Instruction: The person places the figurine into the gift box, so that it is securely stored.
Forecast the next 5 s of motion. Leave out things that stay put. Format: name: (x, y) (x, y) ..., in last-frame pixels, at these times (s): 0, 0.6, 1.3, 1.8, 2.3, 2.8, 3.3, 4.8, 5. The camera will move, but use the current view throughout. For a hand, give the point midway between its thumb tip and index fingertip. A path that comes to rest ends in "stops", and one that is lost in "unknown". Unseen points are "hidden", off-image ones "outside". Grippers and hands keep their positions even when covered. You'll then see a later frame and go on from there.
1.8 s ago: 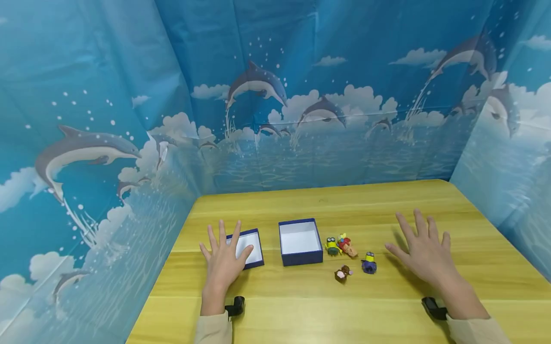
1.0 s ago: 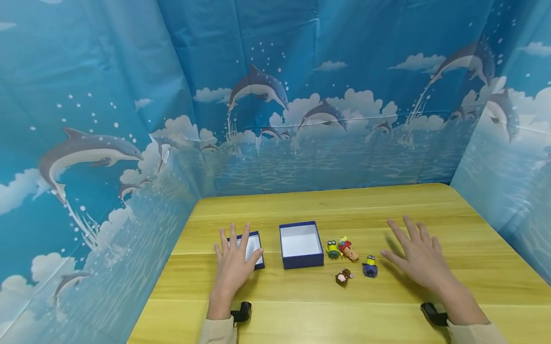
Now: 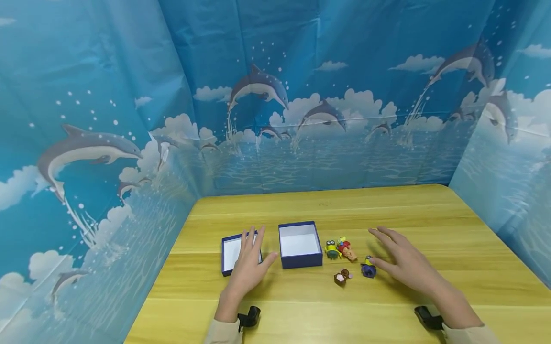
yellow minion figurine in blue outfit: (368, 268) (368, 268) (368, 268) (369, 266) (369, 266) (369, 264) (370, 256) (350, 242) (347, 241)
left hand: (278, 239) (290, 242) stops
right hand: (377, 244) (371, 253) (371, 263) (372, 266) (371, 266) (372, 263) (374, 256) (355, 240) (351, 239)

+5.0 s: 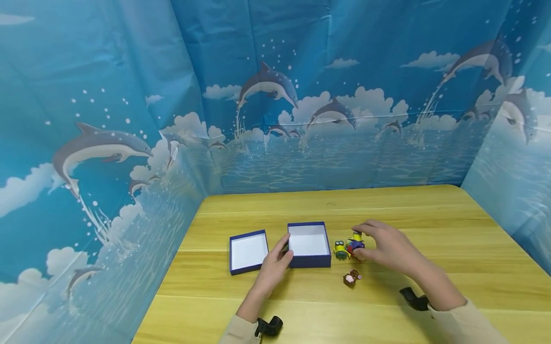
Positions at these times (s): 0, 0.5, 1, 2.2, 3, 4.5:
yellow minion figurine in blue outfit: (356, 242) (345, 241) (332, 241) (307, 241) (297, 245) (297, 252)
right hand: (361, 240) (350, 240) (335, 239) (311, 240) (301, 244) (303, 252)

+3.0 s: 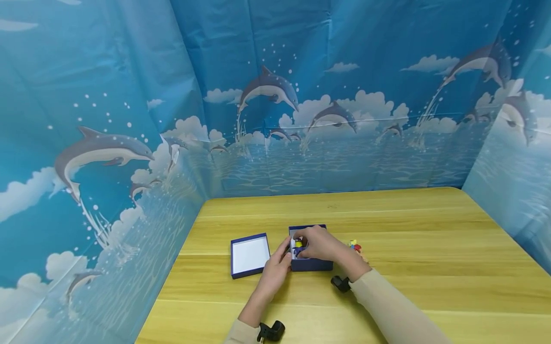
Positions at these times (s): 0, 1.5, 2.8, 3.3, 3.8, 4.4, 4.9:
right hand: (303, 248) (304, 255) (315, 242) (327, 239) (339, 237) (345, 242) (346, 250)

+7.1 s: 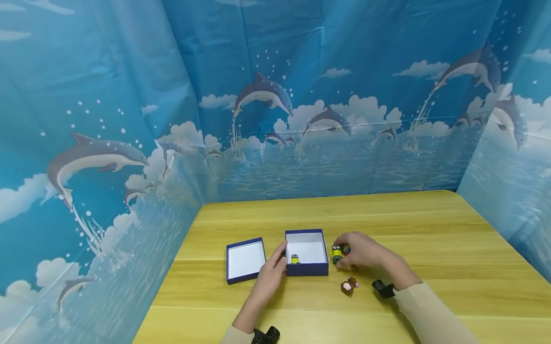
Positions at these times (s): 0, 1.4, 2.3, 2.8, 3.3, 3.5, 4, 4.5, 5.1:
yellow minion figurine in green outfit: (337, 255) (337, 245) (336, 241) (333, 241) (330, 241) (329, 241) (324, 242) (319, 245) (309, 247)
right hand: (342, 255) (343, 247) (341, 244) (339, 243) (336, 244) (334, 244) (330, 245) (323, 247) (314, 249)

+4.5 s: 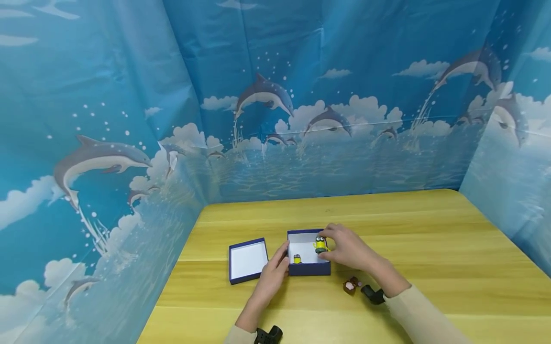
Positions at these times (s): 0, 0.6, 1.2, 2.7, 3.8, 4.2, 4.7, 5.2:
yellow minion figurine in green outfit: (320, 245) (310, 246) (308, 248) (308, 254) (308, 258) stops
right hand: (325, 247) (316, 249) (313, 250) (314, 256) (314, 259) (314, 253) (320, 246) (329, 245)

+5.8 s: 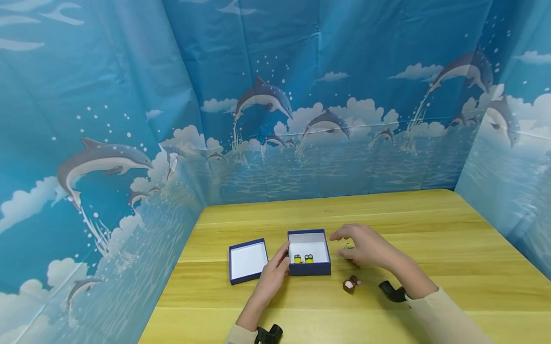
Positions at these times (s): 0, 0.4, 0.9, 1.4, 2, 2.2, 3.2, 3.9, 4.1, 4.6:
right hand: (341, 247) (347, 254) (353, 265) (352, 278) (351, 288) (352, 290) (354, 288) stops

